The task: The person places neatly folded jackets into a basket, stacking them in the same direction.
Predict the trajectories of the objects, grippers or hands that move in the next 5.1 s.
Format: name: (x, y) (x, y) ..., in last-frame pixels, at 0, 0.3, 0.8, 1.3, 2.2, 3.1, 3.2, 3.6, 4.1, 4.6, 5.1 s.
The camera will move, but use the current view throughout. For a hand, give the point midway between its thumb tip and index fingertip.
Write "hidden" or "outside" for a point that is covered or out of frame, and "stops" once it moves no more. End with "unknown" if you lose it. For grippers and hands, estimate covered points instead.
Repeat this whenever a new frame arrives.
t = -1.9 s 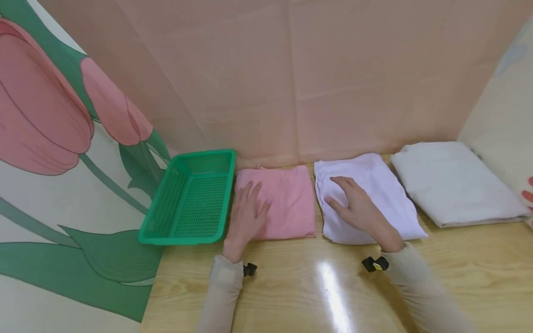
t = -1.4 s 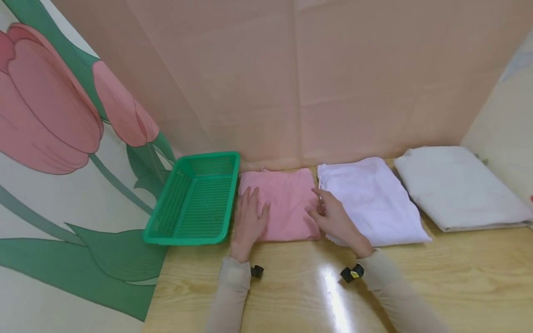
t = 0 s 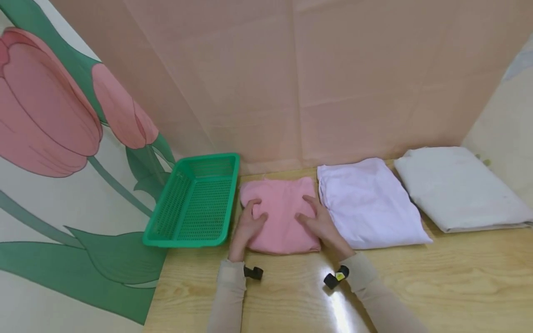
folded pink jacket: (281, 215) (281, 215) (284, 215) (285, 210) (283, 205) (268, 203) (265, 205) (247, 204) (222, 199) (200, 195) (190, 195)
left hand: (273, 207) (275, 207) (275, 205) (275, 202) (270, 198) (253, 197) (250, 196) (233, 196) (205, 189) (187, 182) (176, 180)
right hand: (311, 205) (310, 205) (314, 204) (315, 200) (315, 196) (304, 196) (301, 197) (283, 194) (257, 187) (238, 182) (225, 181)

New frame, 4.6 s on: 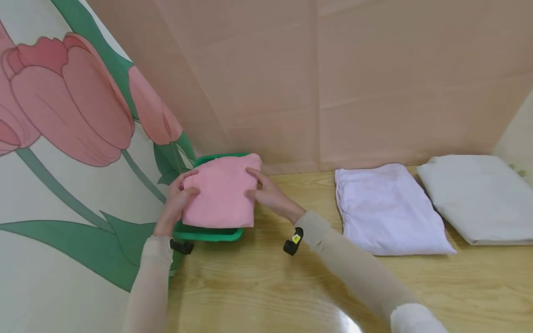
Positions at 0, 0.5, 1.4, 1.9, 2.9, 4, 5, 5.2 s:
folded pink jacket: (220, 191) (210, 190) (214, 198) (215, 199) stops
left hand: (207, 178) (197, 176) (211, 188) (215, 193) (209, 182) (248, 186) (296, 200) (305, 199)
right hand: (256, 180) (243, 179) (239, 188) (238, 190) (262, 182) (328, 179) (379, 190) (389, 190)

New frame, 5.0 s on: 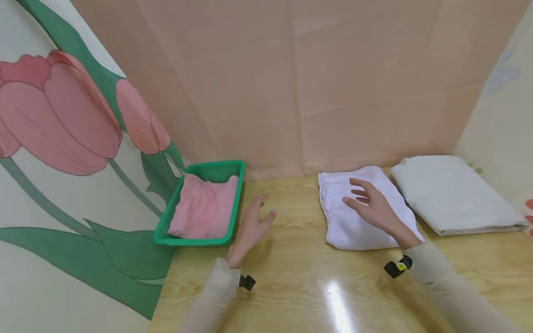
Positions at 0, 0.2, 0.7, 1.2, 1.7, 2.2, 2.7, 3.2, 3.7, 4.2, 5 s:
folded lavender jacket: (366, 209) (366, 209) (366, 209) (366, 209) (363, 208) (363, 208) (365, 212) (366, 216) (366, 219) (365, 222) (360, 215)
left hand: (281, 202) (289, 201) (310, 201) (325, 203) (340, 206) (346, 212) (351, 211) (354, 209) (352, 211) (350, 215) (342, 207)
right hand: (356, 189) (365, 189) (380, 191) (396, 193) (399, 200) (399, 202) (397, 202) (396, 206) (396, 205) (394, 211) (389, 205)

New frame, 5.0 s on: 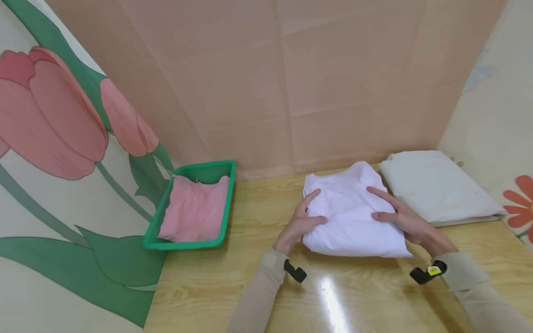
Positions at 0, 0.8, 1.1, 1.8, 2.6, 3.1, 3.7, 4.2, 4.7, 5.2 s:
folded lavender jacket: (351, 212) (324, 206) (316, 206) (288, 199) (257, 192) (238, 191) (215, 188) (200, 187) (191, 195) (192, 205)
left hand: (334, 205) (309, 199) (301, 199) (275, 193) (241, 185) (221, 181) (199, 178) (186, 179) (179, 184) (182, 194)
right hand: (378, 201) (354, 196) (344, 194) (317, 187) (289, 179) (270, 178) (245, 173) (231, 174) (221, 182) (221, 194)

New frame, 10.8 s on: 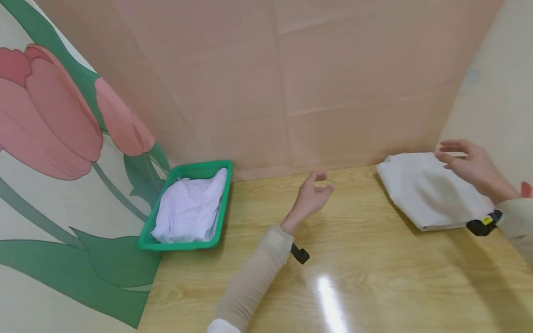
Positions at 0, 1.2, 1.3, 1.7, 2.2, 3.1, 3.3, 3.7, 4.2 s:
folded off-white jacket: (436, 190) (432, 190) (432, 190) (425, 192) (421, 194) (411, 202) (412, 203) stops
left hand: (341, 179) (377, 198) (379, 199) (384, 201) (387, 203) (399, 203) stops
right hand: (447, 149) (460, 184) (458, 183) (452, 184) (448, 187) (441, 196) (448, 195) stops

